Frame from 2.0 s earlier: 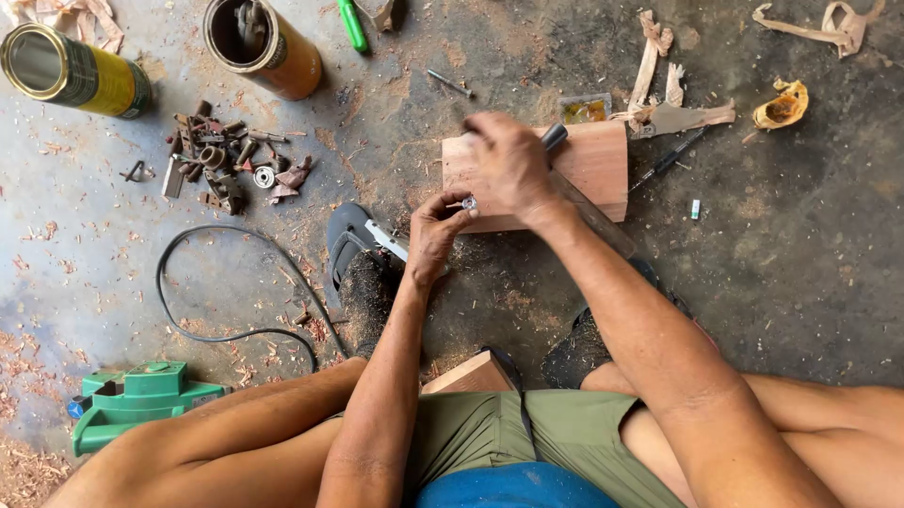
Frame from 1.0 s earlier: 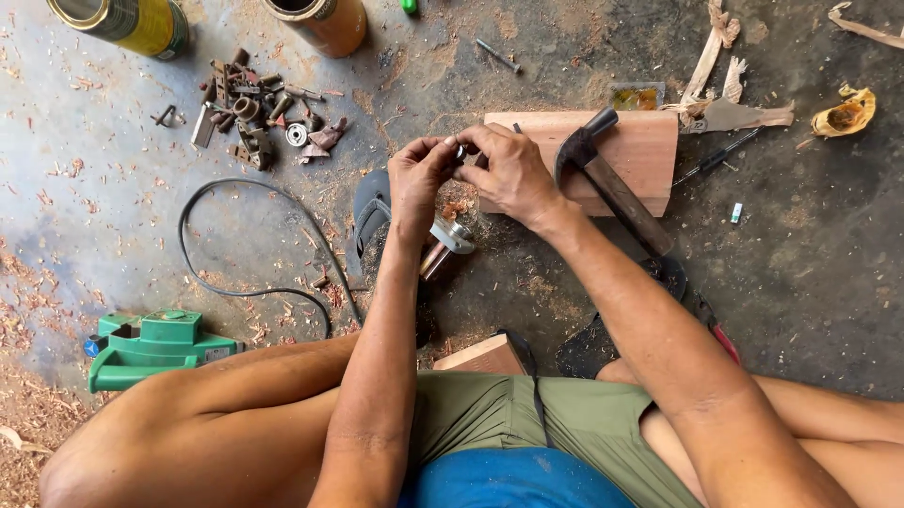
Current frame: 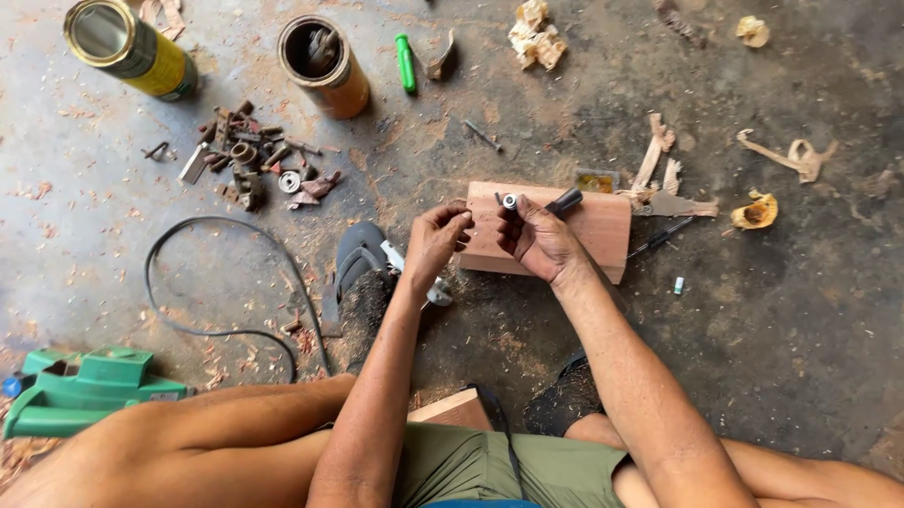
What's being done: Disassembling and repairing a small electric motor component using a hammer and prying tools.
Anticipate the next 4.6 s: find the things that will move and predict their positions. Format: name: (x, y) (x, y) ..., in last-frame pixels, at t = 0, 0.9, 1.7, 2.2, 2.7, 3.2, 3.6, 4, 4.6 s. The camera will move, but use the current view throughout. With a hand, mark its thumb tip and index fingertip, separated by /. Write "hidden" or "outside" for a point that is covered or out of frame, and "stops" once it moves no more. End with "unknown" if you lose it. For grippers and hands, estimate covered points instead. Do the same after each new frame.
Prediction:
grey metal plate with motor rotor and cutter drum: (428, 285) (416, 275) (567, 230) (626, 284) (671, 255) (675, 261) (674, 267) (640, 266) (708, 253)
dark grey flip-flop: (359, 262) (371, 258) (493, 253) (423, 266) (418, 252) stops
left hand: (467, 215)/(470, 212) (393, 265)/(388, 257) (497, 231)/(496, 189) (479, 260)/(461, 266) (555, 214)/(568, 177) (578, 209)/(595, 196) (553, 193)/(559, 170) (572, 206)/(597, 209) (503, 181)/(516, 204)
right hand: (527, 196)/(509, 199) (431, 277)/(442, 275) (625, 197)/(654, 208) (697, 241)/(721, 246) (761, 239)/(761, 248) (763, 270)/(747, 276) (763, 280)/(747, 289) (764, 273)/(755, 287) (794, 265)/(792, 275)

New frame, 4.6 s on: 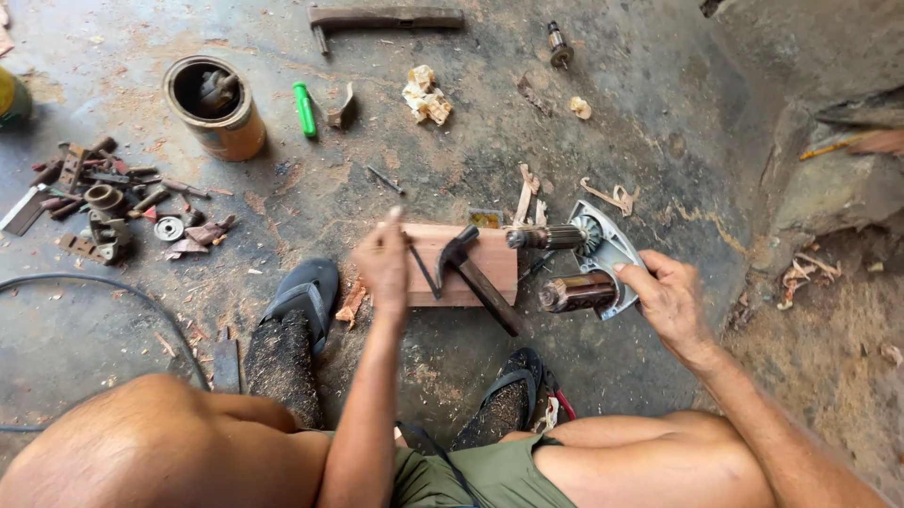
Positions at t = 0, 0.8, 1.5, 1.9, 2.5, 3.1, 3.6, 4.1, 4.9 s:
grey metal plate with motor rotor and cutter drum: (586, 260) (529, 301) (517, 280) (505, 271) (519, 285) stops
small silver pulley nut: hidden hidden hidden (527, 280) (538, 284) (552, 276) (543, 278) (536, 279) (534, 283)
left hand: (404, 218)/(413, 240) (526, 301)/(512, 268) (508, 299)/(497, 267) (498, 285)/(482, 264) (502, 294)/(504, 265) (494, 293)/(493, 270) (490, 289)/(490, 268) (496, 292)/(493, 273) (497, 293)/(498, 273)
right hand: (623, 268)/(620, 276) (542, 345)/(537, 319) (542, 307)/(540, 286) (530, 289)/(528, 266) (542, 286)/(542, 276) (561, 277)/(550, 265) (554, 271)/(543, 271) (545, 288)/(538, 271) (544, 276)/(540, 271)

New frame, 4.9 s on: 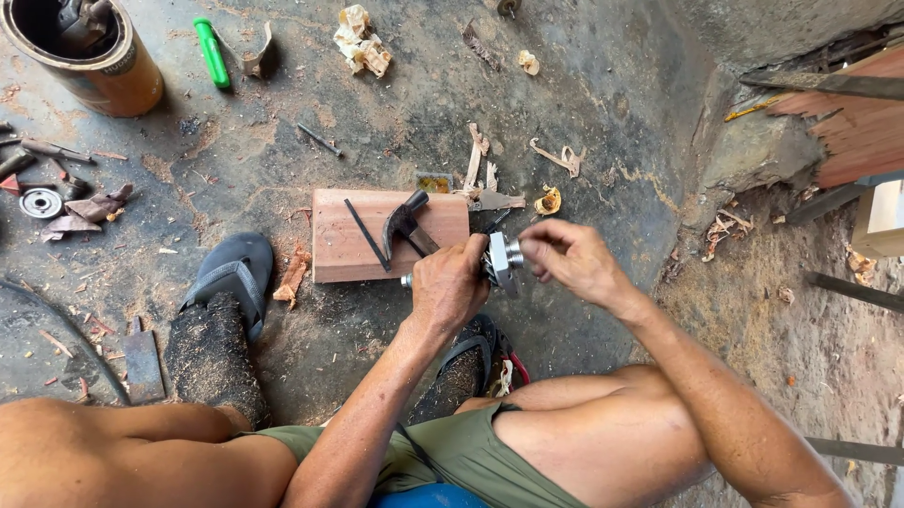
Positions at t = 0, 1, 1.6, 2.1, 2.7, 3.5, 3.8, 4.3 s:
small silver pulley nut: (516, 255) (518, 261) (517, 263) (515, 267) stops
right hand: (527, 249)/(521, 242) (528, 278)/(524, 251) (523, 251)/(530, 283) (521, 269)/(517, 261) (528, 255)/(533, 277) (522, 262)/(525, 287) (522, 257)/(529, 288) (524, 286)/(517, 265)

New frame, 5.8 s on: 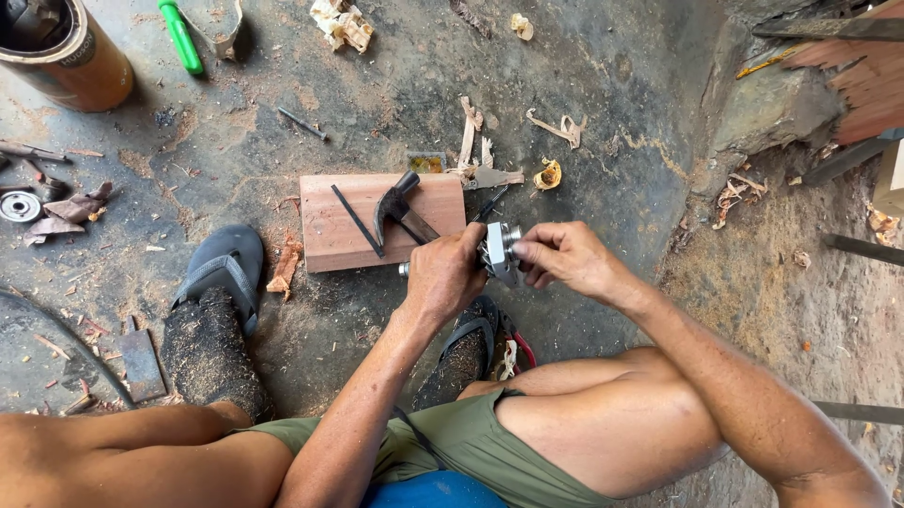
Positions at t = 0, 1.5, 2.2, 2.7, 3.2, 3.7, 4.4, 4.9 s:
grey metal plate with motor rotor and cutter drum: (497, 253) (503, 237) (519, 256) (510, 241) (509, 235) (517, 240) stops
small silver pulley nut: (516, 251) (508, 213) (523, 232) (516, 217) (523, 214) (522, 220) (512, 236) hidden
left hand: (478, 262)/(482, 234) (502, 260)/(487, 228) (510, 278)/(509, 260) (508, 267)/(499, 223) (484, 251)/(482, 223) (501, 254)/(501, 210) (494, 253)/(495, 232) (497, 269)/(491, 234)
right hand: (521, 251)/(517, 256) (525, 277)/(528, 226) (544, 306)/(532, 226) (520, 297)/(540, 217) (518, 287)/(529, 223) (520, 293)/(544, 206) (516, 310)/(543, 206) (537, 233)/(554, 243)

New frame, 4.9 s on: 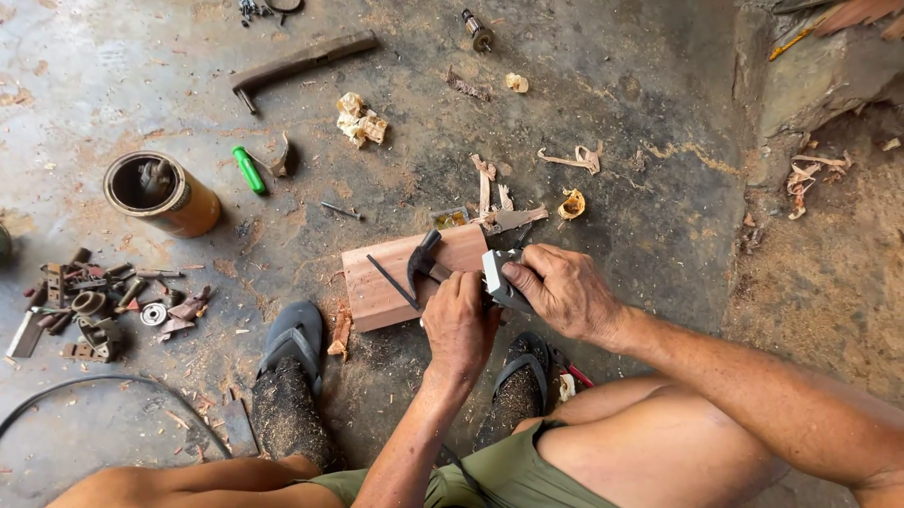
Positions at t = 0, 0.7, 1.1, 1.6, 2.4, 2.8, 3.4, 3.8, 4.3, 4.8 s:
grey metal plate with motor rotor and cutter drum: (500, 284) (504, 282) (516, 282) (524, 310) (517, 281) (517, 286) (467, 280) (435, 263) (438, 264) (449, 274)
small silver pulley nut: hidden hidden hidden (532, 290) (522, 248) (521, 250) (490, 229) (460, 218) (463, 224) hidden
left hand: (497, 309)/(478, 280) (506, 320)/(476, 278) (513, 314)/(487, 288) (505, 323)/(502, 314) (498, 299)/(481, 271) (477, 290)/(468, 263) (453, 268)/(441, 257) (418, 247)/(409, 239) (419, 249)/(413, 239) (417, 254)/(418, 234)
right hand: (505, 271)/(534, 275) (524, 262)/(543, 280) (534, 252)/(546, 273) (539, 257)/(537, 276) (529, 306)/(523, 274) (533, 309)/(525, 281) (526, 211)/(477, 270) (503, 187)/(448, 259) (507, 190)/(451, 266) (504, 225)/(456, 260)

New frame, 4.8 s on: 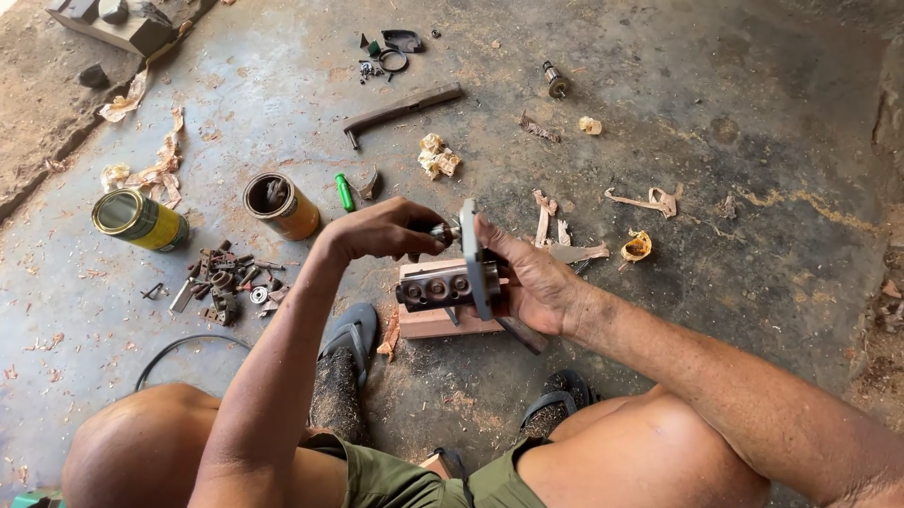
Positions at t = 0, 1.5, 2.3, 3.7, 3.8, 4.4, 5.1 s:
grey metal plate with motor rotor and cutter drum: (460, 268) (537, 337) (505, 293) (440, 300) (437, 304) (421, 291) (422, 295)
small silver pulley nut: hidden hidden hidden (436, 281) (435, 286) (417, 275) (426, 281)
claw hammer with wooden handle: (514, 327) (514, 327) (514, 327) (514, 327) (514, 327) (514, 327) (457, 239)
left hand: (439, 250)/(449, 238) (505, 343)/(510, 304) (481, 288)/(490, 315) (414, 250)/(425, 291) (415, 256)/(434, 292) (408, 283)/(415, 279) (410, 278)/(418, 285)
right hand: (491, 223)/(465, 256) (546, 365)/(521, 295) (522, 263)/(486, 288) (440, 339)/(451, 275) (436, 346)/(450, 280) (415, 331)/(444, 275) (477, 266)/(486, 257)

